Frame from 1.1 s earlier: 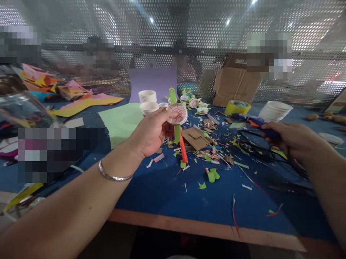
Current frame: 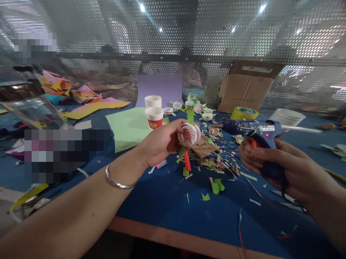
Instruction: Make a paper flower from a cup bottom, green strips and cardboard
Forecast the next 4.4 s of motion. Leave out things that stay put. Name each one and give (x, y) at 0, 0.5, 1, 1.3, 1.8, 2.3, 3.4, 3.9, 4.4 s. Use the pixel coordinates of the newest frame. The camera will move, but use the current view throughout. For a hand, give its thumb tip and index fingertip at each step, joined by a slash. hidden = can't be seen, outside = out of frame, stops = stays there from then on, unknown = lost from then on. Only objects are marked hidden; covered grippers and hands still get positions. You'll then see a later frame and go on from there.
blue hot glue gun: (259, 135) (256, 140) (257, 142) (259, 142) (258, 143) (258, 144) (257, 151) (258, 152) (258, 154)
left hand: (188, 127)/(196, 128) (189, 131)/(198, 132) (189, 134)/(200, 133) (190, 134)/(200, 134) (190, 134)/(199, 134) (189, 135)/(196, 136) (189, 137)/(189, 141) stops
right hand: (248, 149)/(250, 154) (240, 160)/(254, 169) (239, 160)/(260, 171) (241, 157)/(255, 169) (242, 157)/(252, 165) (243, 158)/(246, 166) (242, 161)/(248, 173) (243, 161)/(259, 177) (245, 162)/(268, 180)

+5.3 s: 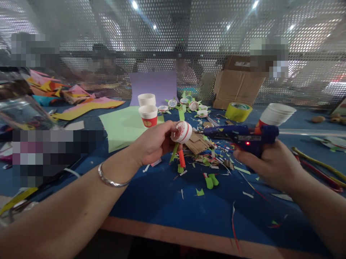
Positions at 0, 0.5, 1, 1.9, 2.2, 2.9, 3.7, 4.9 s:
paper cup bottom with red pattern and green strips: (182, 132) (180, 131) (179, 130) (177, 129) (177, 128) (178, 131) (181, 135) (184, 140)
blue hot glue gun: (247, 136) (252, 131) (250, 138) (251, 145) stops
small green paper piece: (181, 169) (181, 169) (181, 169) (181, 169) (179, 171) (186, 171) (185, 150) (188, 154)
left hand: (181, 129)/(183, 132) (177, 125)/(186, 131) (178, 124)/(183, 129) (174, 123)/(177, 130) (175, 122)/(178, 128) (175, 126)/(179, 131) (181, 128)/(184, 136) (184, 137)/(189, 141)
right hand: (235, 150)/(243, 160) (241, 133)/(250, 144) (246, 137)/(261, 147) (194, 170)/(188, 172) (189, 170)/(189, 170) (191, 170)/(193, 174) (190, 151)/(197, 163) (187, 156)/(196, 163)

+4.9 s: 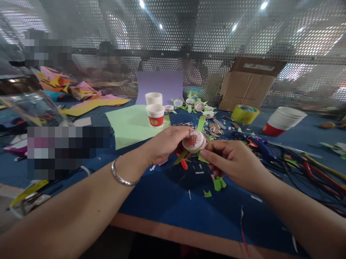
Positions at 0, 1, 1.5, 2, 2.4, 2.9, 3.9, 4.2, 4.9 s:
paper cup bottom with red pattern and green strips: (194, 140) (193, 141) (191, 137) (188, 134) (189, 136) (189, 134) (188, 135) (188, 136) hidden
small green paper piece: (201, 154) (201, 154) (198, 148) (195, 146) (195, 149) (195, 147) (195, 149) (193, 151) hidden
left hand: (193, 137)/(198, 141) (193, 136)/(198, 142) (192, 130)/(193, 138) (191, 128)/(189, 136) (192, 130)/(188, 138) (191, 130)/(188, 136) (192, 131)/(188, 136) (188, 133)/(190, 137) (203, 148)/(200, 149)
right hand: (197, 156)/(205, 164) (198, 152)/(204, 163) (196, 160)/(203, 164) (201, 165)/(205, 169) (205, 174)/(207, 175) (215, 168)/(214, 173) (216, 173)/(212, 177) (218, 173)/(212, 176) (217, 163)/(212, 162)

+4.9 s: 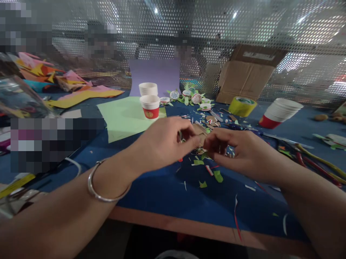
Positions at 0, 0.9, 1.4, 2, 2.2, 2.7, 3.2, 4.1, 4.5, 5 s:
dark-handled scissors: hidden (301, 190) (301, 190) (310, 193) (280, 186) (236, 171) (235, 162) (230, 154) stops
small green paper piece: (201, 150) (199, 128) (197, 124) (208, 132) (209, 131) (210, 131) (214, 136) (222, 147) stops
left hand: (198, 139)/(196, 140) (200, 131)/(194, 136) (197, 126)/(192, 130) (208, 137)/(203, 141) (210, 136)/(205, 140) (212, 138)/(209, 140) (218, 138)/(211, 144) (227, 149)/(215, 155) (233, 151)/(217, 158) (238, 152)/(218, 159)
right hand: (213, 154)/(207, 153) (254, 136)/(260, 137) (266, 138)/(273, 140) (289, 189)/(293, 191) (273, 171)/(278, 183) (227, 159)/(228, 170) (235, 149)/(228, 166) (228, 157)/(226, 160) stops

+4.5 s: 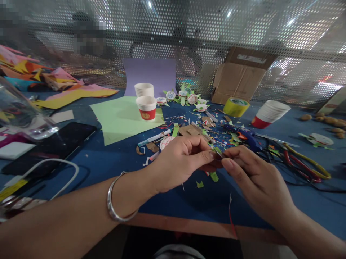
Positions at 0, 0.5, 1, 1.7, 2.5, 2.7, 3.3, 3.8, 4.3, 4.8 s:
dark-handled scissors: (224, 157) (224, 158) (239, 167) (256, 171) hidden hidden hidden hidden (232, 175) hidden
small green paper piece: (217, 152) (217, 152) (213, 148) (220, 157) (206, 146) (207, 147) (203, 147) (202, 147) (202, 148) (201, 150)
left hand: (228, 154)/(213, 161) (232, 155)/(214, 162) (218, 150)/(212, 155) (228, 162)/(217, 171) (209, 151)/(197, 161) (216, 154)/(201, 164) (214, 154)/(199, 168) (214, 154)/(202, 169) (213, 157)/(202, 170) (206, 159)/(201, 170)
right hand: (222, 159)/(220, 162) (222, 160)/(220, 164) (236, 157)/(237, 161) (233, 167)/(233, 163) (217, 171)/(217, 176) (214, 159)/(214, 162) (212, 165)/(212, 169) (206, 153)/(205, 154) (204, 149)/(205, 151) (201, 154)/(201, 151)

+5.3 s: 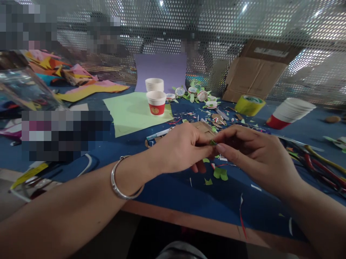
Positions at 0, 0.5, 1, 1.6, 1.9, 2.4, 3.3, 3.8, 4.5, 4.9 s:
paper cup bottom with red pattern and green strips: hidden hidden hidden (184, 139) (181, 140) (198, 139) (200, 147) (201, 147) (212, 144) (214, 138)
small green paper piece: hidden hidden hidden (186, 150) (185, 151) (193, 153) (191, 162) (191, 161) hidden hidden
small green paper piece: (213, 143) (218, 143) (214, 144) (221, 138) (218, 148) (212, 148) (206, 160) (206, 159) hidden hidden
left hand: (219, 151)/(210, 164) (226, 151)/(211, 161) (216, 144)/(221, 136) (190, 142)/(189, 128) (182, 149)/(180, 135) (196, 151)/(203, 130) (192, 157)/(213, 147) (191, 157)/(213, 144) (196, 153)/(236, 134) (207, 140)/(205, 123)
right hand: (217, 146)/(214, 143) (220, 141)/(219, 145) (218, 146)/(216, 148) (222, 138)/(225, 141) (220, 146)/(221, 146) (214, 151)/(210, 146) (208, 158)/(205, 147) (209, 158)/(206, 145) (212, 151)/(217, 131) (214, 147)/(220, 125)

